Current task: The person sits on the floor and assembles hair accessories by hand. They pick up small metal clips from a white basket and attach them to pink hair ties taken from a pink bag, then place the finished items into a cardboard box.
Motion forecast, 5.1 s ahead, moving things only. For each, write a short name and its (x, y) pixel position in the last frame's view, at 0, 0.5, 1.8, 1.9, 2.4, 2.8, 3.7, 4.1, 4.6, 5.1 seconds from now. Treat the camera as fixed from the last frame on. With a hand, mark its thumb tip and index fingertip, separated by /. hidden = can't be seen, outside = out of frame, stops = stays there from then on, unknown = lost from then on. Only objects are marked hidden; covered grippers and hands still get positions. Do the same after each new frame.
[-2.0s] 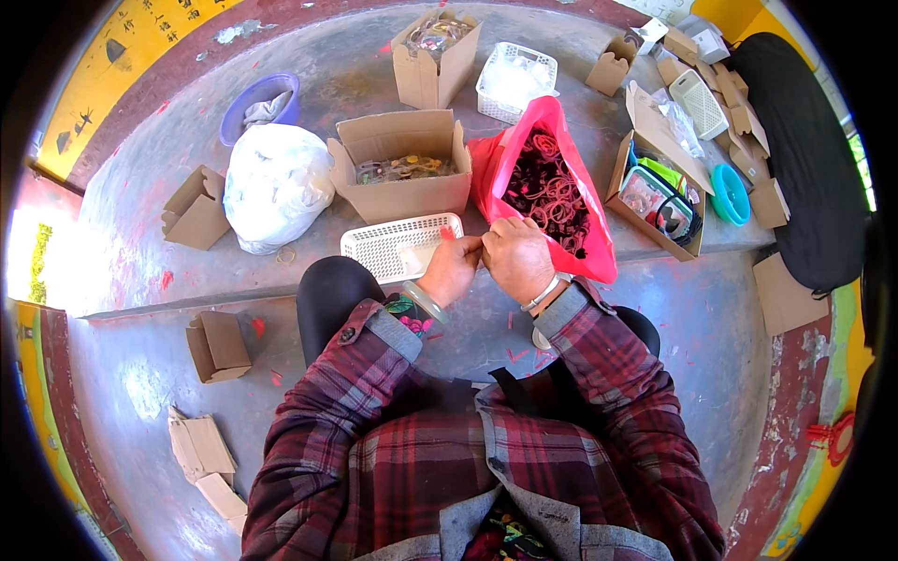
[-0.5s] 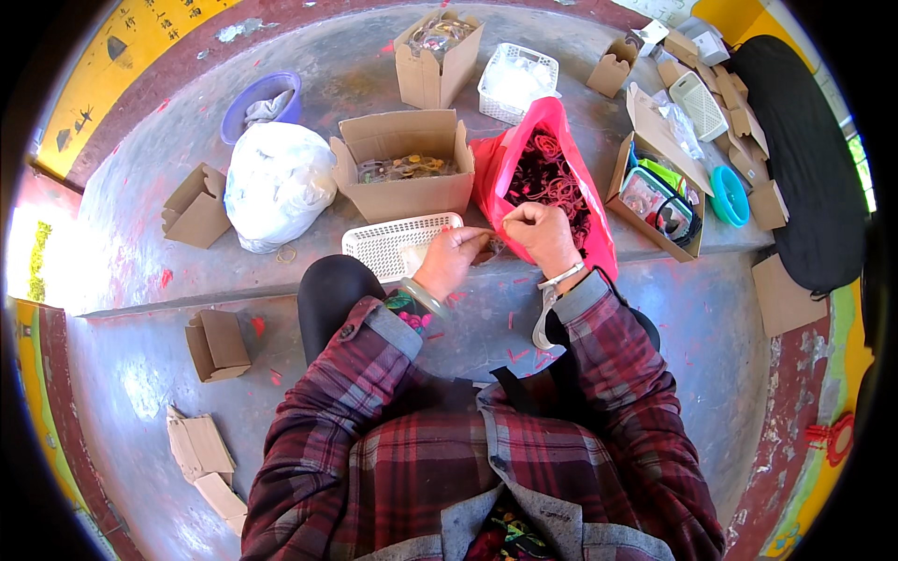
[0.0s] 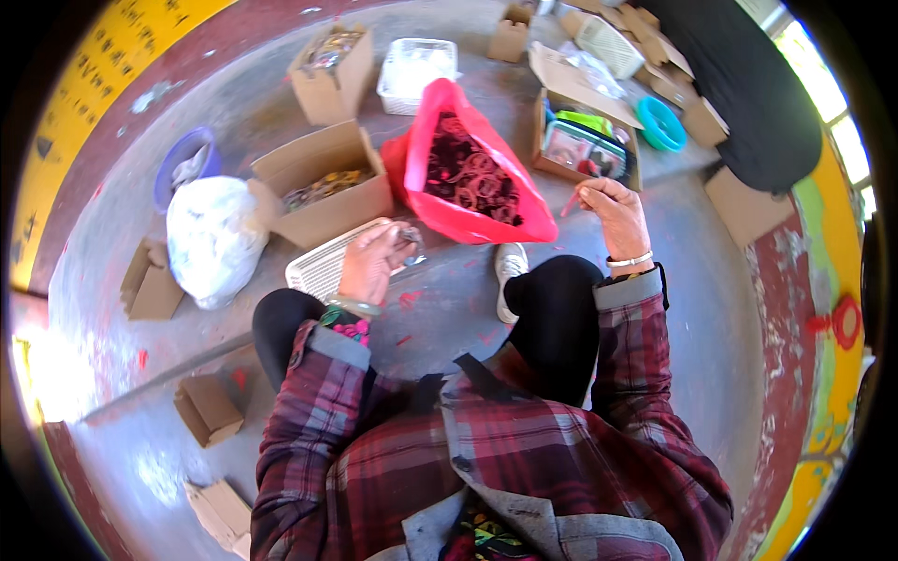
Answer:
left hand: (392, 229)/(406, 224) (396, 234)/(405, 230) (390, 232)/(404, 228) (394, 231)/(407, 228) (398, 227)/(411, 223) (405, 228)/(421, 224) (407, 229)/(423, 227) (411, 231)/(427, 228) (402, 226)/(418, 223) (408, 230)/(425, 225)
right hand: (586, 190)/(580, 191) (617, 351)/(613, 355) (542, 213)/(531, 215) (498, 216)/(492, 212) (423, 228)/(424, 216) (437, 231)/(430, 217) (431, 237)/(426, 224) (437, 245)/(429, 233) (431, 230)/(435, 212) (431, 232)/(430, 228)

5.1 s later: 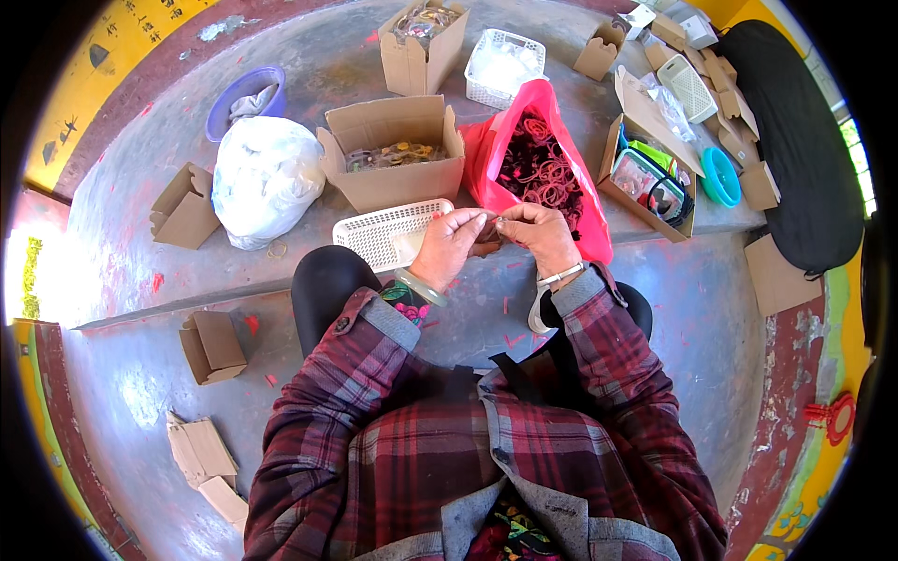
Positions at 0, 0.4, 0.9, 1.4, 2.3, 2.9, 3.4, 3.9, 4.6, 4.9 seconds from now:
right hand: (500, 225)/(499, 221) (496, 234)/(499, 225) (502, 229)/(502, 214) (501, 232)/(498, 225) (498, 232)/(494, 216) (493, 243)/(489, 233) (494, 240)/(497, 237) (494, 231)/(497, 217) (502, 224)/(498, 220) (504, 225)/(498, 216)

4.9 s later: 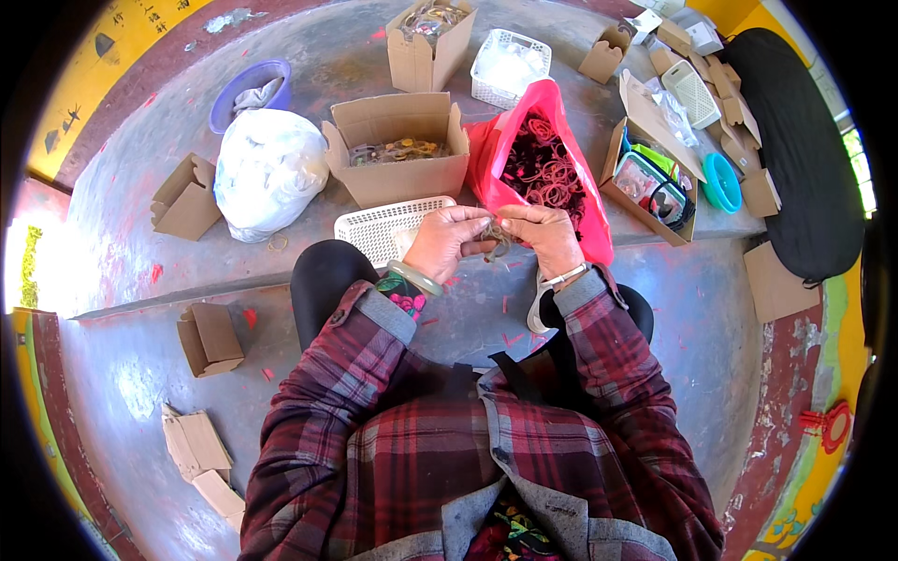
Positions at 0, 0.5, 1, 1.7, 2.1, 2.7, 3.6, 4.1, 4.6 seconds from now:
right hand: (506, 222)/(500, 213) (511, 224)/(501, 222) (509, 226)/(499, 225) (502, 222)/(500, 222) (509, 215)/(504, 222) (501, 227)/(503, 229) (512, 217)/(511, 225) stops

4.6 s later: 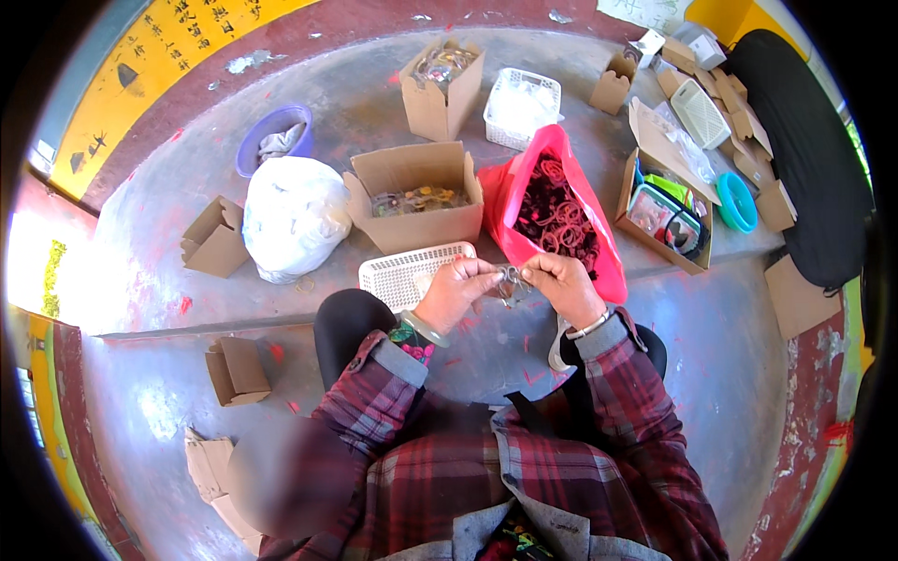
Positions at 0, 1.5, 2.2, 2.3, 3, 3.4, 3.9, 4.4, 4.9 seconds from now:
left hand: (497, 274)/(504, 278) (454, 225)/(453, 221) (461, 334)/(456, 336) (456, 318)/(450, 320) (446, 284)/(433, 266) (443, 283)/(432, 268) (435, 275)/(433, 273) (444, 276)/(441, 278) (445, 263)/(441, 266)
right hand: (528, 272)/(526, 274) (505, 333)/(505, 334) (539, 303)/(541, 302) (540, 301)/(540, 301) (519, 326)/(520, 327) stops

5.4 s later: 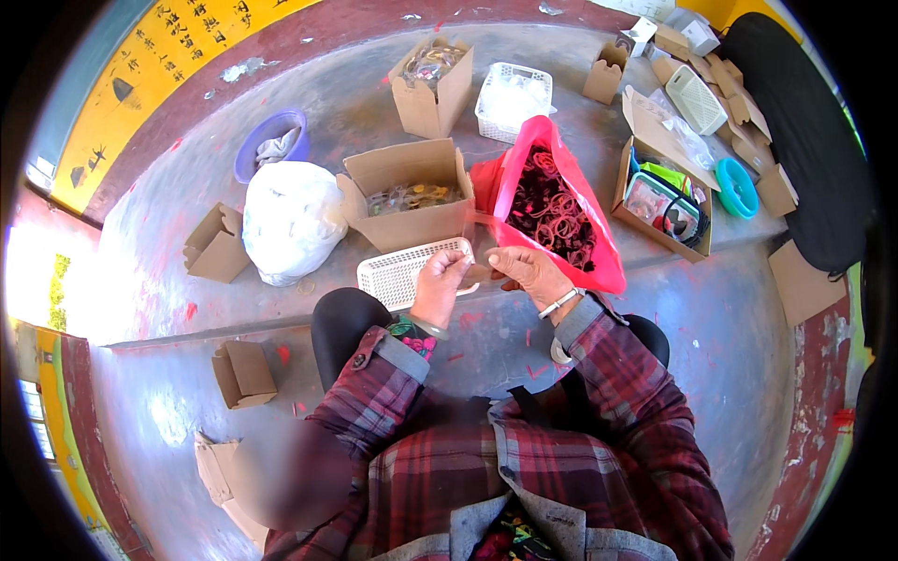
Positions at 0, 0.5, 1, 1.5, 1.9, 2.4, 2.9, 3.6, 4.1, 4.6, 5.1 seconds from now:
left hand: (466, 258)/(467, 260) (488, 261)/(491, 261) (481, 254)/(486, 260) (482, 256)/(486, 262) (483, 256)/(486, 261) (495, 263)/(499, 266) (492, 263)/(496, 265) (495, 265)/(498, 265) (489, 262)/(490, 267) (484, 257)/(490, 260) (490, 262)/(489, 267)
right hand: (498, 256)/(487, 260) (503, 263)/(500, 267) (498, 275)/(497, 279) (497, 276)/(496, 280) (499, 276)/(499, 279) (501, 274)/(505, 278) (500, 274)/(500, 276) (497, 273)/(508, 278) (495, 278)/(502, 278) stops

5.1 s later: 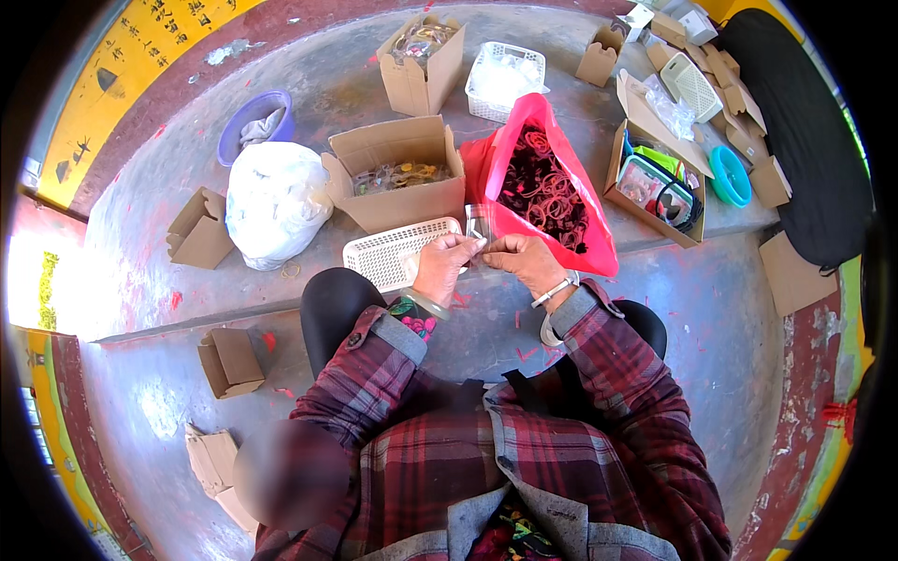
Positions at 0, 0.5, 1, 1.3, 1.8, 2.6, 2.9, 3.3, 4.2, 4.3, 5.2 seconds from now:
small clear plastic bag with red strip: (478, 234) (482, 246) (492, 242) (505, 243) (489, 247) (492, 254) stops
left hand: (480, 243)/(479, 247) (475, 249)/(468, 244) (485, 261)/(482, 244) (488, 252)/(479, 235) (483, 243)/(491, 243) (489, 253)/(491, 246) (489, 256)/(494, 254) (487, 269)/(488, 261) (487, 268)/(489, 258) (488, 270)/(490, 256) (490, 259)/(495, 249)
right hand: (487, 256)/(487, 255) (481, 251)/(481, 255) (496, 243)/(484, 248) (508, 231)/(502, 238) (501, 237)/(505, 240) (503, 246)/(506, 246) (497, 254)/(501, 254) (493, 260)/(495, 260) (492, 266)/(494, 262) (491, 266)/(493, 262) (501, 256)/(494, 251)

